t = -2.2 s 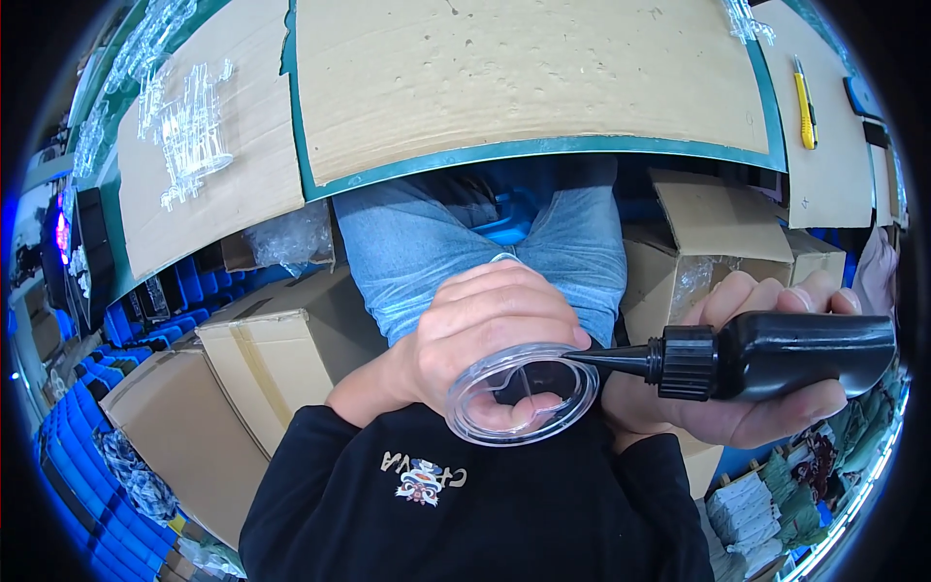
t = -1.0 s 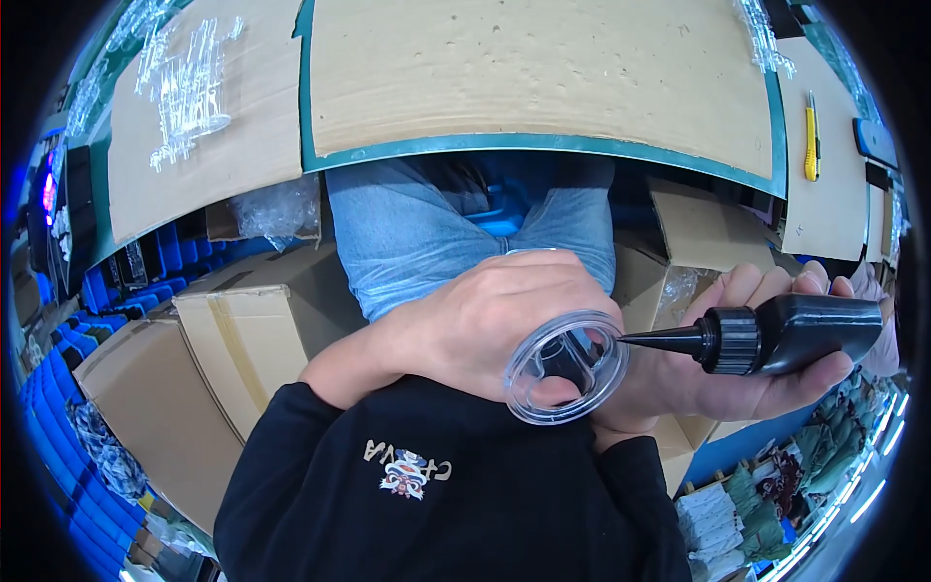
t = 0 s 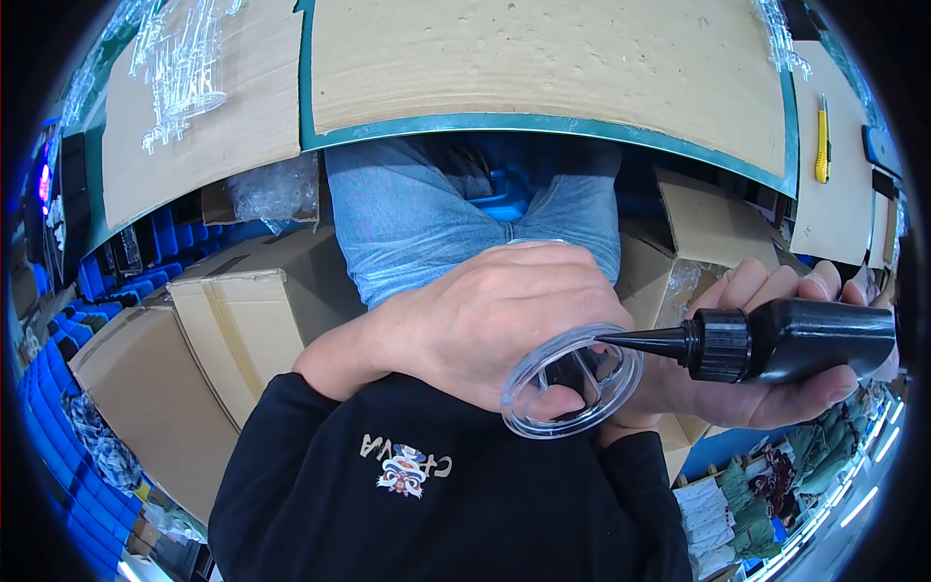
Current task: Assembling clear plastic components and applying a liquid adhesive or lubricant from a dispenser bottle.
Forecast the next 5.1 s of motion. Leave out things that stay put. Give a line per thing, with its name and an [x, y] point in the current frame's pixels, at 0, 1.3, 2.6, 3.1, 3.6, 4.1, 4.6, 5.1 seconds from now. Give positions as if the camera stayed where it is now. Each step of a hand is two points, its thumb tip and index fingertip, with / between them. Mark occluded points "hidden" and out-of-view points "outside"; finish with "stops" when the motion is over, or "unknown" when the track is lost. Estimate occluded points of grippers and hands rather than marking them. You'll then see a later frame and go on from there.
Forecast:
clear plastic twin-tube piece with round rim: [564, 368] [548, 367] [544, 340] [576, 354] [568, 360] [564, 363] [557, 366] [552, 367]
black glue bottle with pointed nozzle: [784, 343] [781, 376] [806, 381] [790, 353] [779, 358] [779, 362] [777, 373] [777, 390]
left hand: [597, 394]/[615, 334] [579, 392]/[607, 341] [565, 390]/[601, 319] [594, 390]/[626, 331] [588, 390]/[618, 337] [588, 392]/[613, 342] [588, 402]/[609, 349] [584, 406]/[610, 352]
right hand: [835, 416]/[855, 288] [817, 463]/[857, 338] [831, 452]/[863, 338] [831, 430]/[857, 312] [822, 441]/[854, 316] [822, 447]/[853, 326] [820, 455]/[856, 339] [809, 476]/[858, 349]

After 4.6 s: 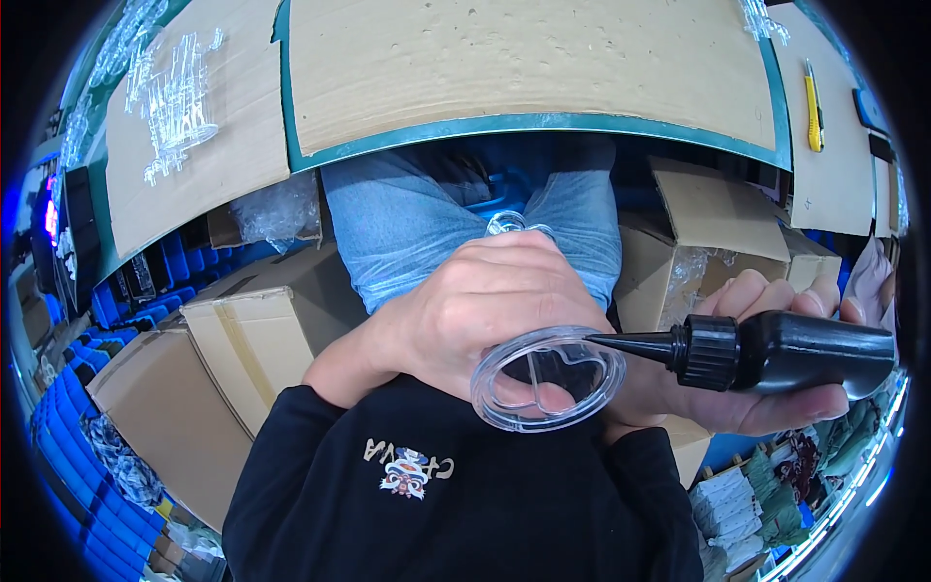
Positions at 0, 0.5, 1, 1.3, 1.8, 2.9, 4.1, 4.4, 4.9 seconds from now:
clear plastic twin-tube piece with round rim: [543, 361] [538, 363] [528, 361] [526, 359] [539, 341] [563, 356] [549, 364] [543, 364] [531, 362]
black glue bottle with pointed nozzle: [777, 354] [778, 372] [778, 383] [779, 388] [795, 389] [781, 333] [779, 359] [781, 369] [777, 382]
left hand: [578, 396]/[594, 341] [575, 400]/[595, 343] [575, 399]/[590, 340] [577, 396]/[589, 336] [579, 395]/[593, 324] [586, 384]/[620, 324] [567, 391]/[609, 342] stops
right hand: [830, 440]/[859, 308] [819, 464]/[863, 319] [811, 485]/[865, 339] [804, 492]/[860, 352] [819, 474]/[861, 356] [841, 411]/[853, 279] [830, 451]/[861, 313] [820, 469]/[863, 331] [811, 489]/[861, 354]

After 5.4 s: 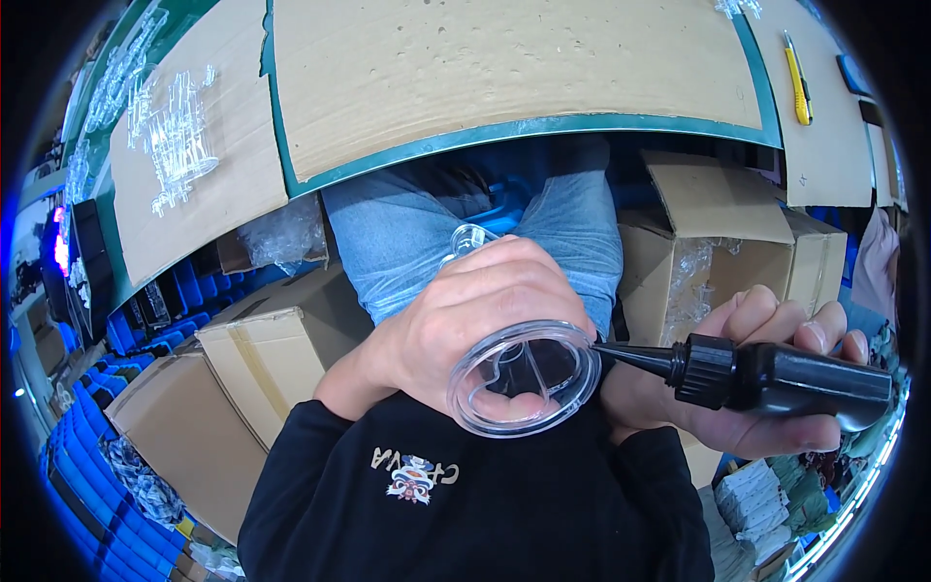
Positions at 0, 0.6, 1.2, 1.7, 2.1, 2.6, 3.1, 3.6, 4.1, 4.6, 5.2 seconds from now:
clear plastic twin-tube piece with round rim: [518, 361] [542, 334] [555, 355] [552, 358] [543, 356] [535, 355] [529, 352] [530, 343] [481, 295] [479, 252] [418, 7]
black glue bottle with pointed nozzle: [771, 378] [790, 339] [768, 326] [766, 337] [771, 346] [775, 358] [776, 367] [799, 363] [798, 117] [764, 60] [757, 73]
left hand: [550, 394]/[589, 331] [568, 375]/[589, 296] [575, 377]/[596, 320] [572, 379]/[590, 326] [570, 383]/[586, 329] [571, 384]/[582, 321] [566, 387]/[576, 317] [565, 381]/[577, 309] [515, 346]/[527, 276] [515, 307]/[509, 218] [473, 36]/outside
right hand: [807, 490]/[858, 342] [841, 416]/[857, 285] [833, 424]/[852, 274] [825, 442]/[853, 290] [822, 455]/[859, 304] [820, 473]/[865, 320] [821, 478]/[865, 327] [836, 450]/[865, 308] [815, 134]/[797, 97] [780, 87]/[760, 61] unknown

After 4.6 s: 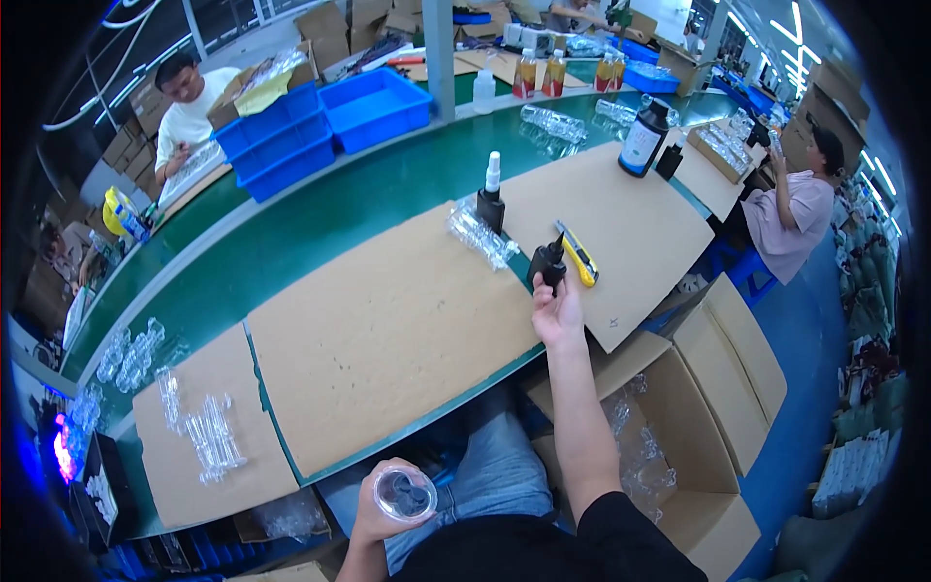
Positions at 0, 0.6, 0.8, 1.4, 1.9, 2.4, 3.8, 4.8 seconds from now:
clear plastic twin-tube piece with round rim: [406, 495] [338, 372] [339, 352] [371, 345] [295, 386] [332, 403] [395, 464] [400, 461]
large clear plastic body with side arms: [553, 124] [553, 124] [553, 124] [553, 124] [529, 256] [458, 287] hidden [470, 345]
left hand: [436, 516]/[414, 474] [369, 384]/[327, 349] [365, 355]/[323, 331] [402, 345]/[357, 322] [327, 374]/[280, 363] [355, 404]/[308, 387] [424, 485]/[390, 442] [423, 476]/[392, 441]
right hand: [569, 270]/[550, 264] [615, 187]/[611, 178] [586, 146]/[584, 138] unknown

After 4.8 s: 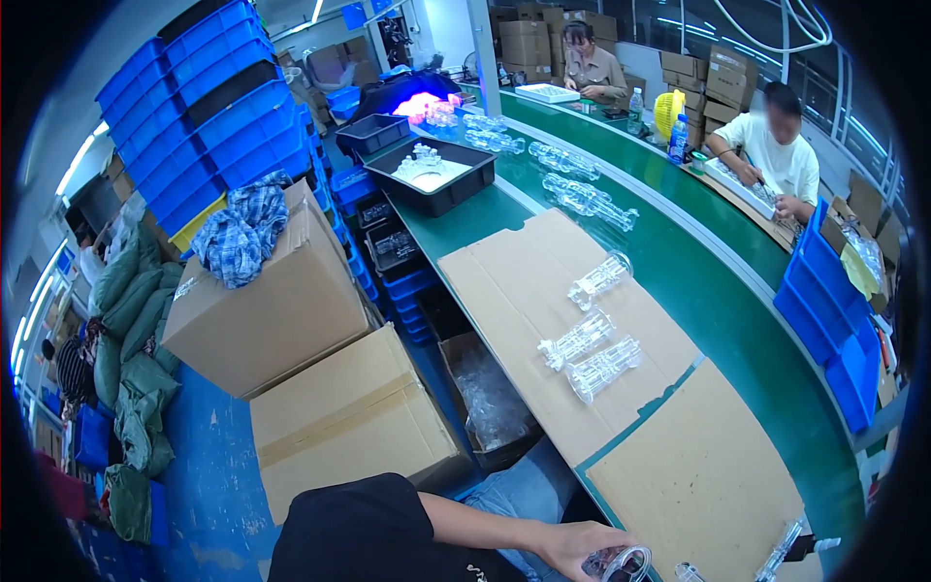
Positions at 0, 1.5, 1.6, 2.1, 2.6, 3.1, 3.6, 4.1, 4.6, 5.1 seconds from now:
clear plastic twin-tube piece with round rim: [617, 565] outside outside outside outside outside [579, 561] [568, 562] [667, 486] [770, 326]
large clear plastic body with side arms: [689, 573] outside outside outside outside outside [665, 491] [686, 518] [743, 379] [727, 284]
left hand: outside/[637, 557] outside/[639, 581] outside outside/[636, 581] outside outside [593, 553]/[618, 557] [593, 566]/[601, 560] [690, 487]/[707, 455] [655, 499]/[660, 490]

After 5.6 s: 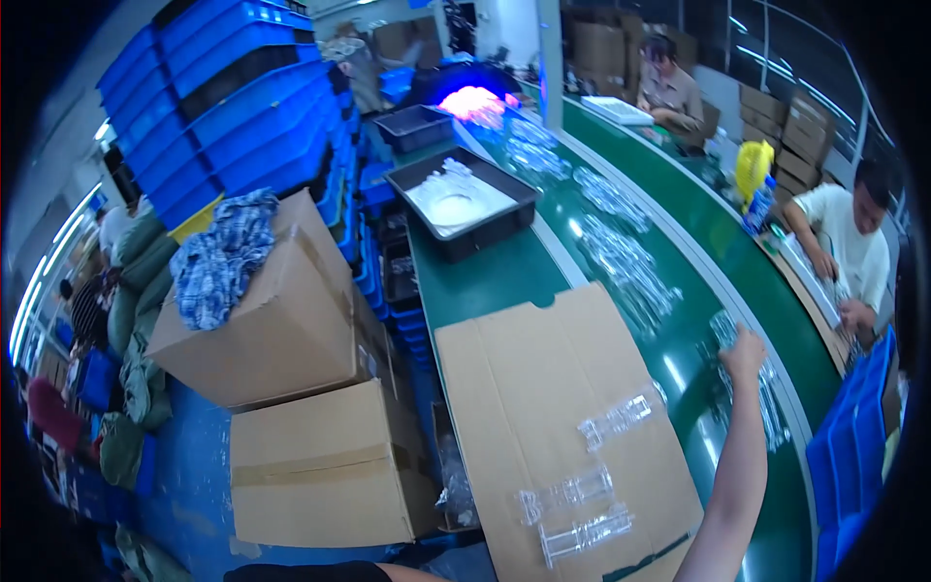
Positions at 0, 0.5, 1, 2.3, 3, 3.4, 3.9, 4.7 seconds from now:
clear plastic twin-tube piece with round rim: [770, 418] [760, 394] [760, 394] hidden hidden hidden hidden hidden
clear plastic twin-tube piece with round rim: [618, 419] [618, 419] [788, 517] outside outside outside stops
right hand: [730, 355]/[739, 326] [665, 360]/[676, 349] [804, 502]/[813, 496] unknown

